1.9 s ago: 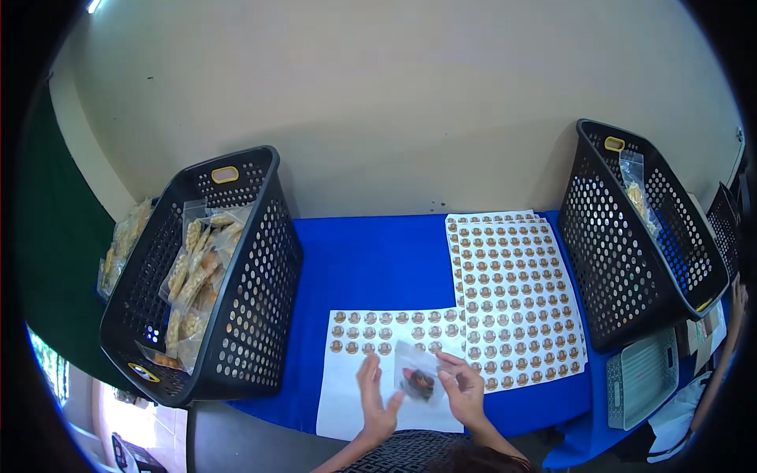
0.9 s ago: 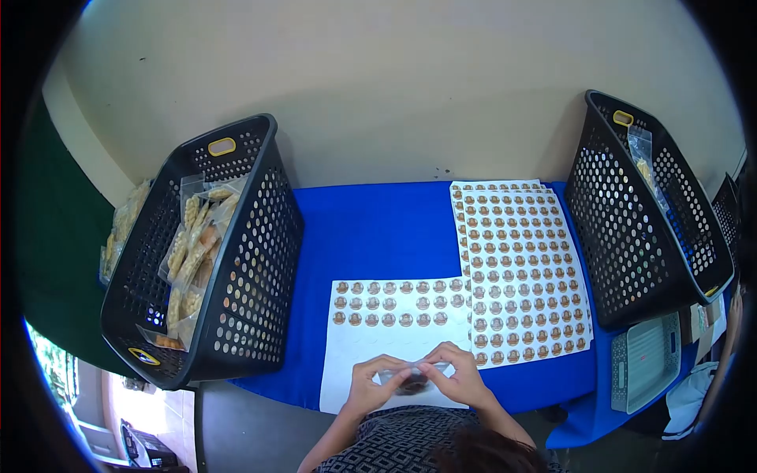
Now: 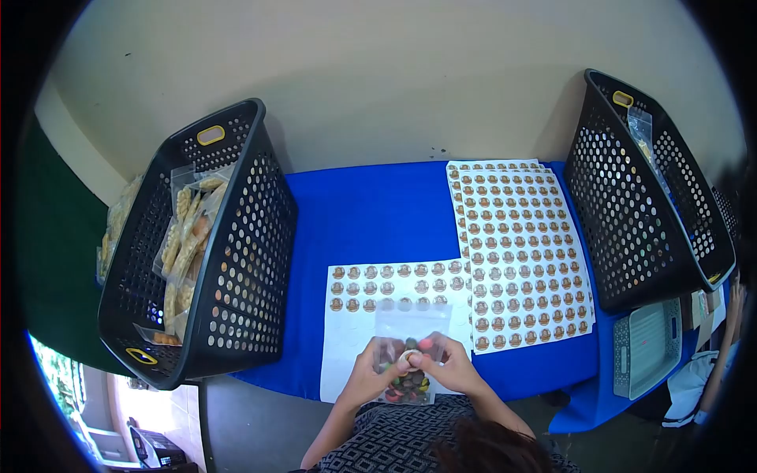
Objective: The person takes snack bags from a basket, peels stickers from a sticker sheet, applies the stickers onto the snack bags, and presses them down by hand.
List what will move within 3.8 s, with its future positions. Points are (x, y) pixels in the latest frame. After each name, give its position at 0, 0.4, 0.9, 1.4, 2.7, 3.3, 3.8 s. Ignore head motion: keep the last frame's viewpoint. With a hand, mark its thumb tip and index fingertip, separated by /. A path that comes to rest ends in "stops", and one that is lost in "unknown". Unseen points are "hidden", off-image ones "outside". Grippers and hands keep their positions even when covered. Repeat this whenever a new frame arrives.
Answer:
clear bag of multicolored snacks: (410, 352) (411, 351) (663, 209) hidden hidden hidden hidden
clear bag of orange snack balls: hidden hidden hidden (150, 332) (136, 208) (370, 353) (342, 288)
left hand: (405, 361)/(399, 348) (399, 351)/(395, 353) (393, 340)/(394, 323) (187, 412)/(217, 409) (129, 220)/(125, 224) (326, 348)/(314, 322) (340, 337)/(340, 322)
right hand: (413, 359)/(415, 349) (416, 370)/(417, 348) (647, 243)/(659, 216) (633, 273)/(645, 225) (413, 361)/(410, 354) (392, 387)/(385, 349) (350, 366)/(339, 323)

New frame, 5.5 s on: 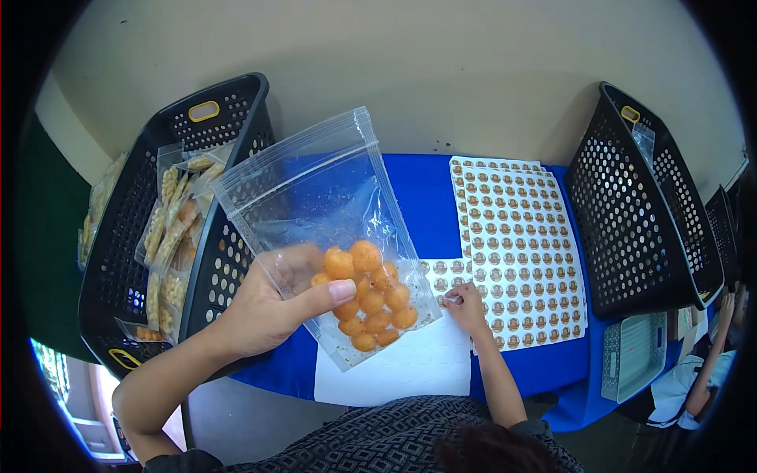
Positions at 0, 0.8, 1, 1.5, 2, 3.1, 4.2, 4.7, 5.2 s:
clear bag of orange snack balls: (331, 236) (333, 242) (343, 253) (357, 283) (356, 287) (363, 298) (386, 323) (368, 318) (386, 333)
round brown logo sticker: (445, 302) (444, 310) (455, 303) (392, 348) (380, 364) (382, 369) (401, 375) (398, 374) (389, 383)
left hand: (349, 290)/(357, 276) (351, 293)/(360, 278) (360, 305)/(363, 296) (370, 346)/(358, 331) (372, 361)/(351, 337) (375, 359)/(361, 348) (388, 382)/(376, 337) (374, 363)/(373, 314) (373, 368)/(376, 298)
right hand: (446, 302)/(449, 297) (445, 306)/(448, 304) (460, 295)/(470, 281) (422, 357)/(423, 306) (401, 366)/(411, 320) (400, 370)/(446, 285) (407, 356)/(408, 352) (389, 375)/(394, 339) (388, 374)/(388, 341)

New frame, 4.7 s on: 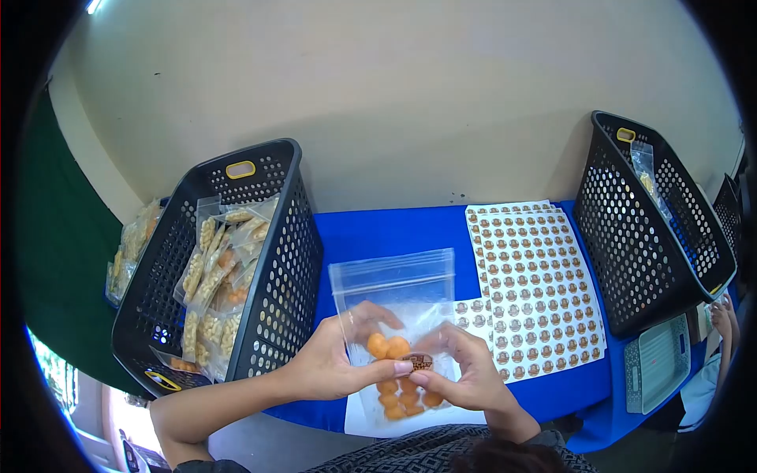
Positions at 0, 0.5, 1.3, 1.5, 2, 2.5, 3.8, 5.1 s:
clear bag of orange snack balls: (396, 335) (410, 346) (420, 334) (419, 338) (408, 342) (404, 346) (440, 354) (408, 375)
round brown logo sticker: (418, 363) (412, 368) (412, 359) (406, 367) (404, 368) (410, 372) (437, 378) hidden
left hand: (401, 367)/(400, 332) (401, 371)/(402, 319) (410, 378)/(398, 318) (408, 382)/(400, 324) (402, 378)/(398, 329) (397, 374)/(400, 329) (389, 371)/(380, 322) (399, 388)/(365, 377)
right hand: (413, 379)/(416, 351) (412, 378)/(412, 353) (415, 364)/(414, 360) (417, 369)/(415, 362) (411, 368)/(406, 366) (407, 377)/(404, 354) (472, 347)/(474, 344) (410, 378)/(433, 379)

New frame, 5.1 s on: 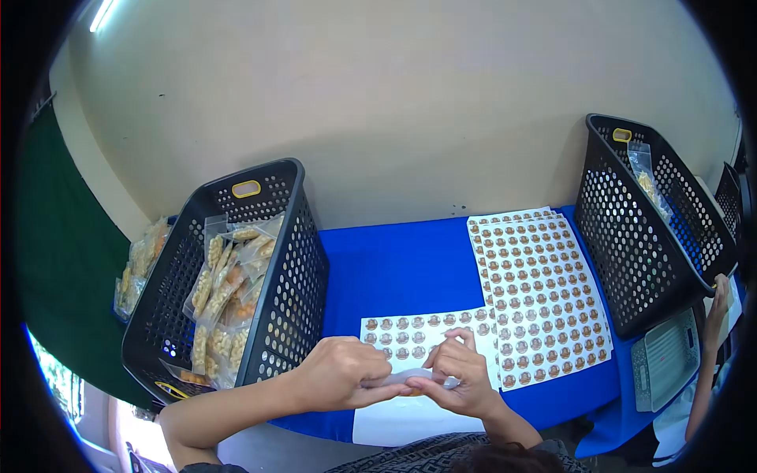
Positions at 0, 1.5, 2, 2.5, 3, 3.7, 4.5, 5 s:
clear bag of orange snack balls: (408, 380) (408, 383) (409, 365) (421, 353) (480, 287) hidden hidden hidden
round brown logo sticker: hidden (414, 401) (415, 387) (415, 374) (485, 311) hidden hidden hidden
left hand: (400, 392)/(367, 382) (402, 371)/(401, 355) (404, 381)/(396, 352) (407, 383)/(395, 360) (397, 369)/(391, 334) (255, 257)/(243, 241) (285, 329)/(284, 323) (185, 221)/(192, 208)
right hand: (410, 382)/(433, 384) (412, 374)/(407, 369) (414, 384)/(405, 369) (422, 371)/(416, 368) (486, 353)/(485, 320) (620, 289)/(611, 270) (480, 348)/(477, 339) (483, 347)/(479, 342)

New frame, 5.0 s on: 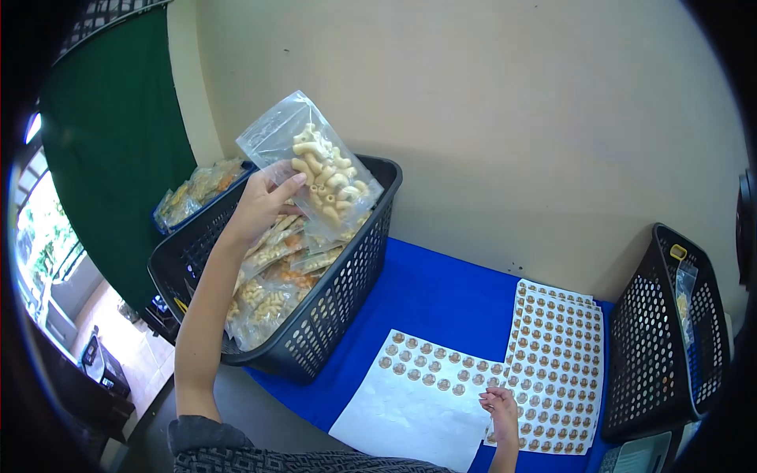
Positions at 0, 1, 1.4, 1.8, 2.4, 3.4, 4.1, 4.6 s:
clear bag of pale macaroni snacks: (313, 166) (432, 298) (434, 301) (435, 305) (445, 324) (439, 348) (443, 345) (449, 349)
round brown logo sticker: (459, 389) (459, 389) (459, 389) (461, 388) (485, 383) (438, 369) stops
left hand: (303, 177)/(310, 168) (430, 341)/(434, 321) (430, 340)/(434, 322) (432, 341)/(435, 324) (432, 358)/(441, 326) (438, 387)/(446, 342) (438, 382)/(438, 362) (442, 377)/(433, 358)
right hand: (492, 395)/(490, 390) (472, 374)/(473, 371) (464, 386)/(466, 385) (465, 385)/(466, 386) (499, 375)/(501, 373) (457, 362)/(466, 339) (443, 383)/(455, 354) (448, 374)/(442, 375)

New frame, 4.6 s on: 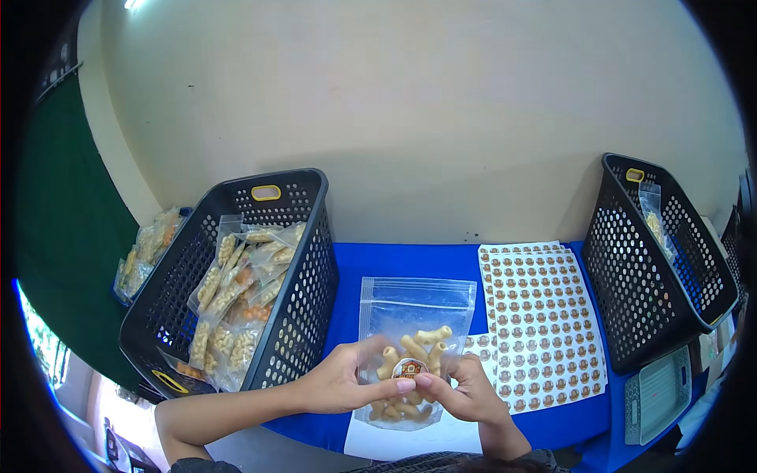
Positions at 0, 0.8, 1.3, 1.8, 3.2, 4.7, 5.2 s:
clear bag of pale macaroni snacks: (412, 352) (421, 354) (416, 357) (405, 359) (417, 359) (387, 398) (406, 377)
round brown logo sticker: (409, 372) (417, 378) (413, 379) (410, 380) (409, 380) (385, 411) (405, 389)
left hand: (412, 384)/(400, 364) (403, 391)/(367, 390) (401, 383)/(369, 382) (397, 391)/(386, 390) (403, 386)/(402, 369) (400, 379)/(399, 373) (395, 366)/(394, 349)
right hand: (418, 379)/(415, 379) (424, 384)/(423, 393) (420, 388)/(430, 396) (406, 386)/(410, 370) (420, 387)/(411, 351) (412, 389)/(408, 371) (441, 363)/(441, 363)

